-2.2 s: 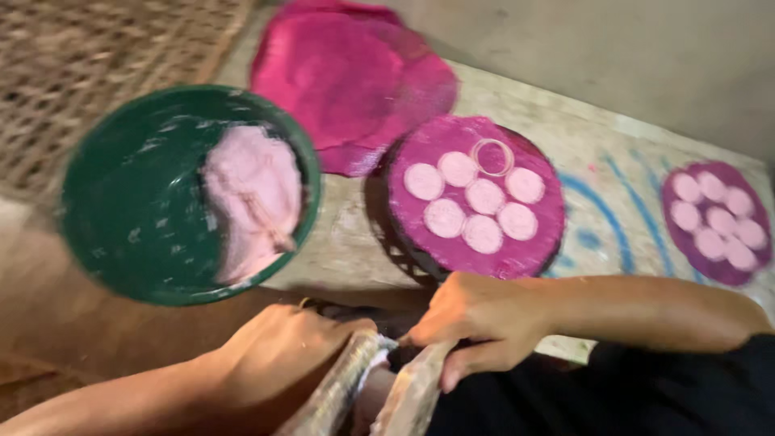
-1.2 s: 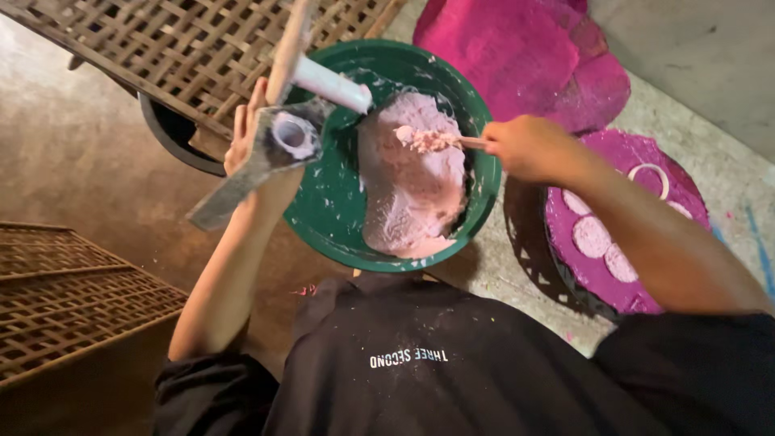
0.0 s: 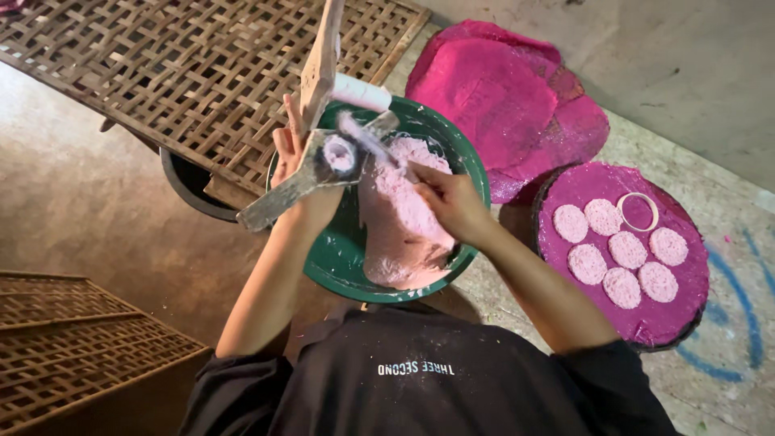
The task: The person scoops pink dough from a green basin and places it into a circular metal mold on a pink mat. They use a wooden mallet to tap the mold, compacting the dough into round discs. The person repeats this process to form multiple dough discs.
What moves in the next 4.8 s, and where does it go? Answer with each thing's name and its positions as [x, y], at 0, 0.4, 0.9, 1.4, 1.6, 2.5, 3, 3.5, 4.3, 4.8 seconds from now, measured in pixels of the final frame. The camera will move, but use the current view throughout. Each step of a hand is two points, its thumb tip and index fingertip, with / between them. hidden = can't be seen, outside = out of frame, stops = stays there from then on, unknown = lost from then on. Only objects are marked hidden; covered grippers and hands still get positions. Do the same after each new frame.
wooden dough press with brass nozzle: [327, 145] [334, 156] [296, 143] [507, 253] [544, 289] [749, 312] [742, 291] [747, 300] [726, 281] [641, 220]
dough-covered spatula: [381, 151] [382, 173] [381, 242] [386, 234] stops
white ring mold: [637, 212] [637, 212] [637, 212] [637, 212] [637, 212] [637, 212] [637, 212] [637, 212] [600, 227] [617, 228]
pink mat with dough discs: [622, 252] [622, 252] [622, 252] [622, 252] [622, 252] [567, 233] [582, 265] [594, 262] [635, 263] [635, 263]
round black basket tray: [620, 257] [620, 257] [620, 257] [620, 257] [620, 257] [560, 242] [579, 269] [589, 267] [627, 266] [627, 266]
left hand: [342, 153]/[325, 120] [336, 162]/[313, 118] [315, 173]/[313, 151] [489, 278]/[492, 253] [538, 305]/[550, 286] [507, 167]/[512, 165] [501, 249]/[489, 236] [520, 283]/[503, 264] [583, 250]/[592, 190] [588, 141]/[607, 156]
right hand: [415, 189]/[410, 164] [420, 193]/[399, 171] [418, 233]/[407, 190] [630, 280]/[627, 211] [596, 316]/[615, 284] [754, 377]/[688, 345] [753, 359]/[685, 318] [748, 365]/[680, 336] [753, 347]/[686, 307] [689, 242]/[663, 283]

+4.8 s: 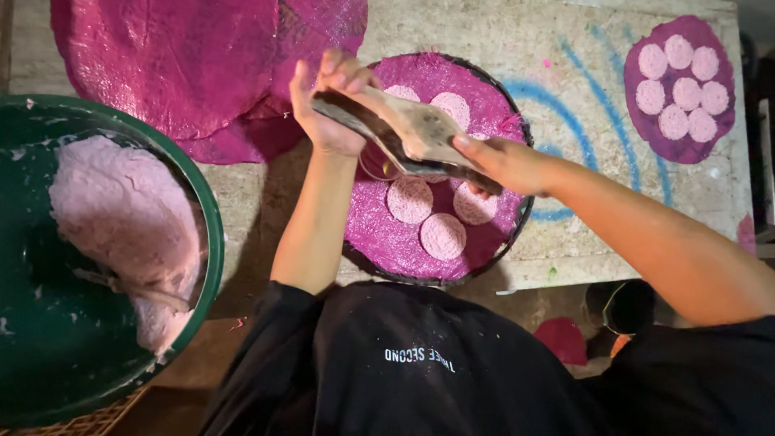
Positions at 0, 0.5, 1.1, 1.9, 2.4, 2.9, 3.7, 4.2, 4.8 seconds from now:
wooden dough press with brass nozzle: [406, 136] [391, 143] [377, 141] [375, 119] [532, 141] [579, 144] [580, 154] [569, 155] [573, 151]
white ring mold: [378, 162] [378, 162] [378, 162] [378, 162] [382, 158] [385, 157] [390, 161] [387, 151] [377, 141]
left hand: [294, 62]/[325, 74] [296, 93]/[314, 102] [284, 76]/[304, 89] [270, 71]/[302, 64] [401, 180]/[365, 130] [402, 178]/[365, 129] [382, 166]/[379, 141] [407, 170]/[363, 120] [406, 162]/[359, 121]
right hand: [463, 137]/[465, 183] [434, 150]/[444, 177] [423, 149]/[428, 176] [431, 144]/[438, 163] [577, 217]/[527, 211] [609, 226]/[556, 205] stops

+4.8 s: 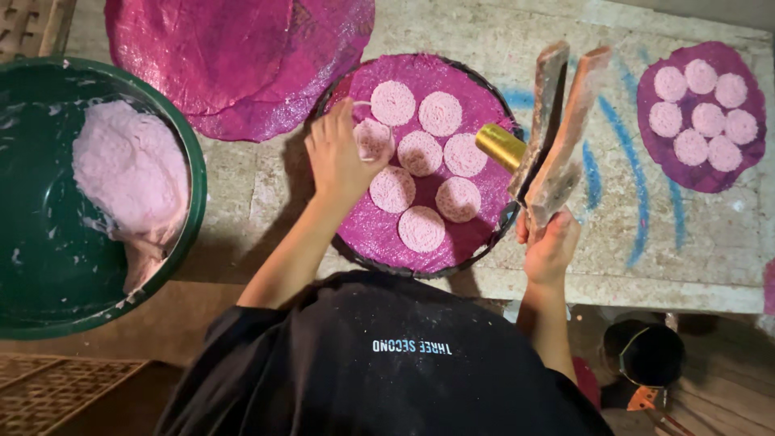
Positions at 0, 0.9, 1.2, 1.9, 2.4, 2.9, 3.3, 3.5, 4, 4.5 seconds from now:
wooden dough press with brass nozzle: [547, 145] [348, 232] [267, 367] outside outside outside outside outside outside outside
dough-covered spatula: [131, 237] [131, 237] [131, 237] [131, 237] [77, 242] [25, 255] outside [57, 312] outside outside
white ring mold: [366, 126] [319, 186] [310, 202] stops
left hand: [389, 147]/[344, 99] [332, 243]/[328, 202] [275, 325]/[299, 310] outside outside outside outside outside [12, 259]/outside outside
right hand: [571, 220]/[529, 206] [408, 277]/[416, 236] [311, 366]/[291, 296] [63, 230]/[42, 212] [144, 253]/[134, 232] [48, 223]/[45, 215] [150, 266]/[149, 258] [139, 273]/[119, 274] [35, 227]/[27, 219] [57, 226]/[9, 210]

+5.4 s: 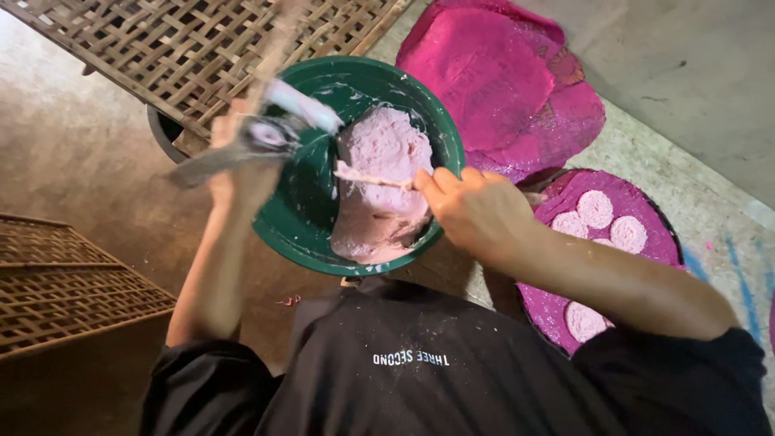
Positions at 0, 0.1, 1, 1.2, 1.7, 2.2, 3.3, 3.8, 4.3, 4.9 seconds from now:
wooden dough press with brass nozzle: [260, 127] [235, 117] [499, 250] [527, 225] [574, 265] [528, 235] [535, 220] [537, 212] [589, 207] [661, 261]
dough-covered spatula: [378, 180] [377, 194] [368, 198] stops
left hand: [284, 131]/[274, 115] [276, 134]/[266, 117] [527, 278]/[553, 255] [552, 270]/[572, 247] [531, 155]/[577, 178] [479, 152]/[509, 175] [499, 141]/[523, 165] [503, 148]/[531, 160] [505, 245]/[525, 232] [523, 255]/[525, 243]
right hand: [441, 205]/[424, 181] [431, 212]/[413, 195] [588, 283]/[623, 236] [611, 276]/[634, 211] [645, 274]/[602, 311] [597, 253]/[574, 283] [596, 247]/[591, 275] [601, 245]/[594, 270] [648, 261]/[605, 267] [697, 325]/[638, 311]

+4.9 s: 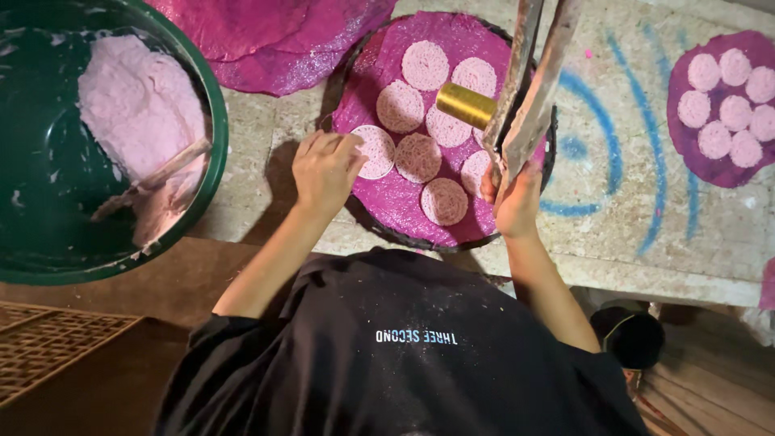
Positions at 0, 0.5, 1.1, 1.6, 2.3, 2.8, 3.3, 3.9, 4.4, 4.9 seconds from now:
wooden dough press with brass nozzle: [515, 97] [547, 121] outside [266, 15] stops
white ring mold: [371, 151] [372, 153] [297, 187] hidden hidden hidden hidden hidden hidden [337, 179]
pink mat with dough discs: [438, 130] [438, 130] [438, 130] [446, 138] [469, 144] [485, 150] [677, 210] outside outside [761, 226]
left hand: [363, 159]/[359, 145] [382, 184]/[365, 112] [317, 211]/[282, 150] [337, 154]/[340, 129] [372, 115]/[364, 112] [385, 128]/[396, 105] [531, 117]/[557, 88] [721, 166]/[745, 159] [509, 106]/[517, 85] [341, 183]/[320, 162]
right hand: [539, 165]/[495, 168] [562, 185]/[510, 181] [307, 44]/[332, 42] [517, 105]/[526, 92] [545, 141]/[556, 134] [569, 138]/[573, 135] [675, 161]/[681, 157] outside [734, 224]/[740, 218] [512, 109]/[514, 97]

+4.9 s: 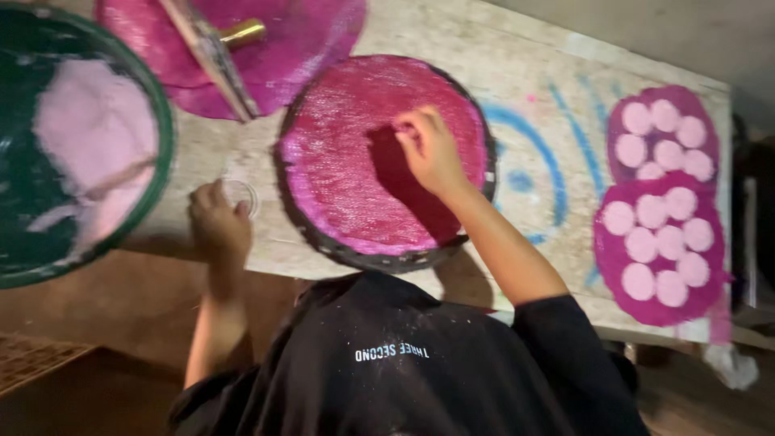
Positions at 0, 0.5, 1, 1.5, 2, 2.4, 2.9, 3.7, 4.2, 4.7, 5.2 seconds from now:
wooden dough press with brass nozzle: [212, 51] [220, 30] [394, 74] [261, 366] [177, 368] [18, 237] outside outside outside [59, 191] [55, 179]
dough-covered spatula: [99, 190] [99, 190] [99, 190] [99, 190] [99, 190] [97, 196] [95, 203] [145, 178] [105, 211] [13, 183] [17, 168]
white ring mold: [240, 200] [247, 203] [327, 194] [274, 185] [274, 185] [274, 185] [274, 185] [274, 185] [274, 185] [274, 185] hidden
left hand: [245, 205]/[221, 181] [227, 196]/[220, 193] [312, 178]/[288, 124] [221, 405]/[251, 374] [84, 404]/[107, 323] outside outside outside outside [9, 211]/outside [9, 187]/outside
right hand: [399, 135]/[400, 123] [229, 76]/[242, 50] [370, 124]/[374, 119] [304, 390]/[284, 311] [164, 400]/[225, 355] outside [117, 187]/[95, 174] [177, 170]/[118, 175] [119, 199]/[94, 192] outside outside

